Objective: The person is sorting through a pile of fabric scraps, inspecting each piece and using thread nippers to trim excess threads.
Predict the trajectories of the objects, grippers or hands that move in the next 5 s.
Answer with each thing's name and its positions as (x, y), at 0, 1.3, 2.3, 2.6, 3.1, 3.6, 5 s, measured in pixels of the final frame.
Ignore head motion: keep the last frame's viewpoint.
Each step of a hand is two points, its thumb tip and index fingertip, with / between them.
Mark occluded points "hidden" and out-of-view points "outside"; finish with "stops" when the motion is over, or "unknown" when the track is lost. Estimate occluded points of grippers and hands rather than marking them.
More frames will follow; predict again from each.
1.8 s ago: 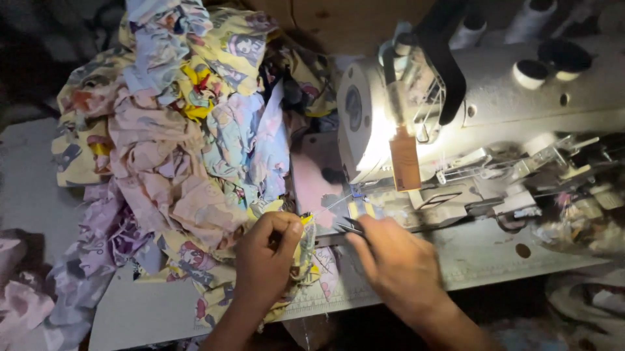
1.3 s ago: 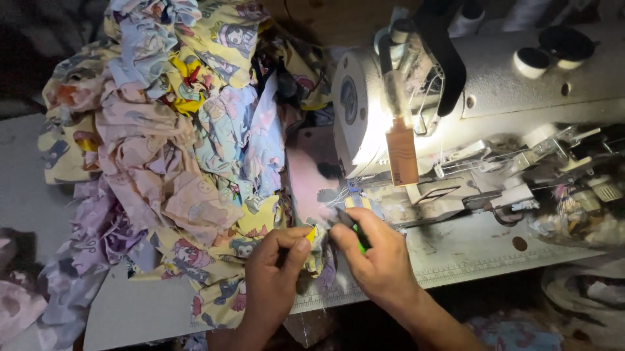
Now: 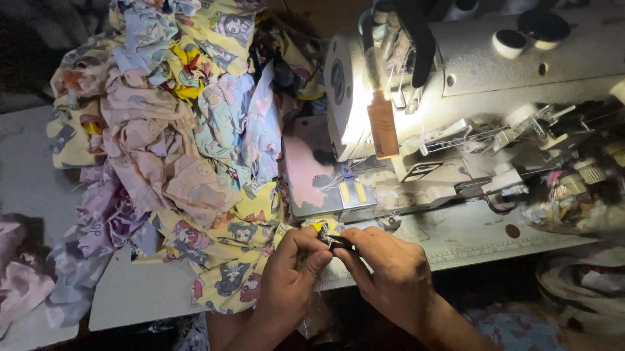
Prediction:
green thread nippers: (345, 244) (363, 244) (462, 236) (462, 236) (462, 236) (450, 229) (379, 293)
yellow cartoon-print garment with yellow trim: (239, 255) (244, 257) (269, 326) (246, 343) (273, 245) (266, 243) (279, 251)
left hand: (326, 252)/(323, 253) (331, 244)/(336, 244) (219, 328)/(223, 333) (123, 263)/(112, 268) (324, 317)/(318, 323) (304, 323)/(295, 324) (365, 311)/(363, 272)
right hand: (338, 250)/(342, 236) (359, 252)/(366, 238) (343, 317)/(344, 251) outside/(325, 344) (339, 296)/(343, 264) (445, 240)/(441, 223) (384, 296)/(388, 290)

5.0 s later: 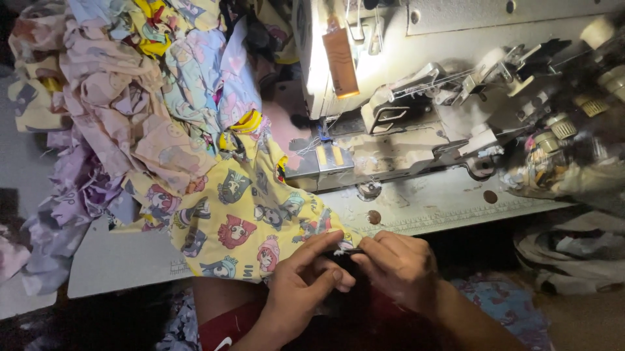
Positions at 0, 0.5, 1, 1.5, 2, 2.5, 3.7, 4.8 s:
green thread nippers: (355, 253) (438, 175) stops
yellow cartoon-print garment with yellow trim: (256, 213) (250, 214) (247, 268) (248, 219) (246, 221) (240, 220) (276, 194) (274, 192)
left hand: (340, 269)/(340, 233) (340, 266)/(334, 233) (201, 194)/(193, 170) (302, 254)/(302, 257) (283, 257)/(273, 254) (284, 265)/(288, 244) (305, 126)/(298, 133) (303, 126)/(296, 96)
right hand: (358, 252)/(363, 248) (371, 244)/(363, 225) (341, 278)/(340, 275) (335, 248)/(329, 250) (328, 254)/(326, 255) (319, 278)/(316, 256) (329, 171)/(324, 202) (325, 173)/(326, 156)

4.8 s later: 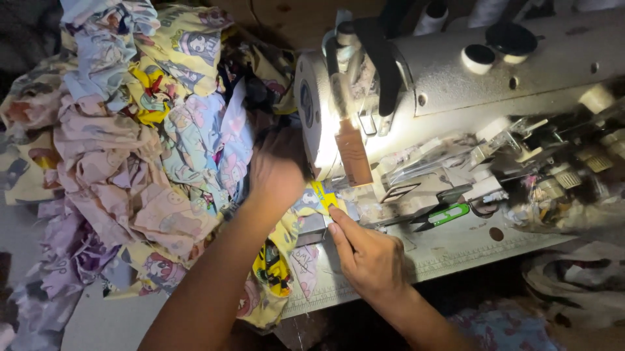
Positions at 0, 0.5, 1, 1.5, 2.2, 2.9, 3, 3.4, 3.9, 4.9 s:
yellow cartoon-print garment with yellow trim: (278, 249) (271, 239) (273, 267) (272, 285) (279, 266) (286, 277) (288, 276) (286, 270) (295, 289) (297, 242)
left hand: (304, 174)/(295, 145) (305, 173)/(309, 160) (315, 200)/(314, 200) (337, 234)/(336, 231) (312, 200)/(307, 210) (321, 216)/(316, 222) (309, 213)/(306, 227) (306, 210)/(299, 217) (319, 228)/(307, 240) (265, 156)/(257, 152)
right hand: (332, 230)/(331, 212) (339, 214)/(328, 201) (324, 211)/(308, 200) (330, 253)/(332, 266) (325, 241)/(321, 234) (330, 236)/(328, 229) (330, 237)/(324, 227) (334, 250)/(334, 237) (338, 229)/(335, 215) (435, 251)/(426, 240)

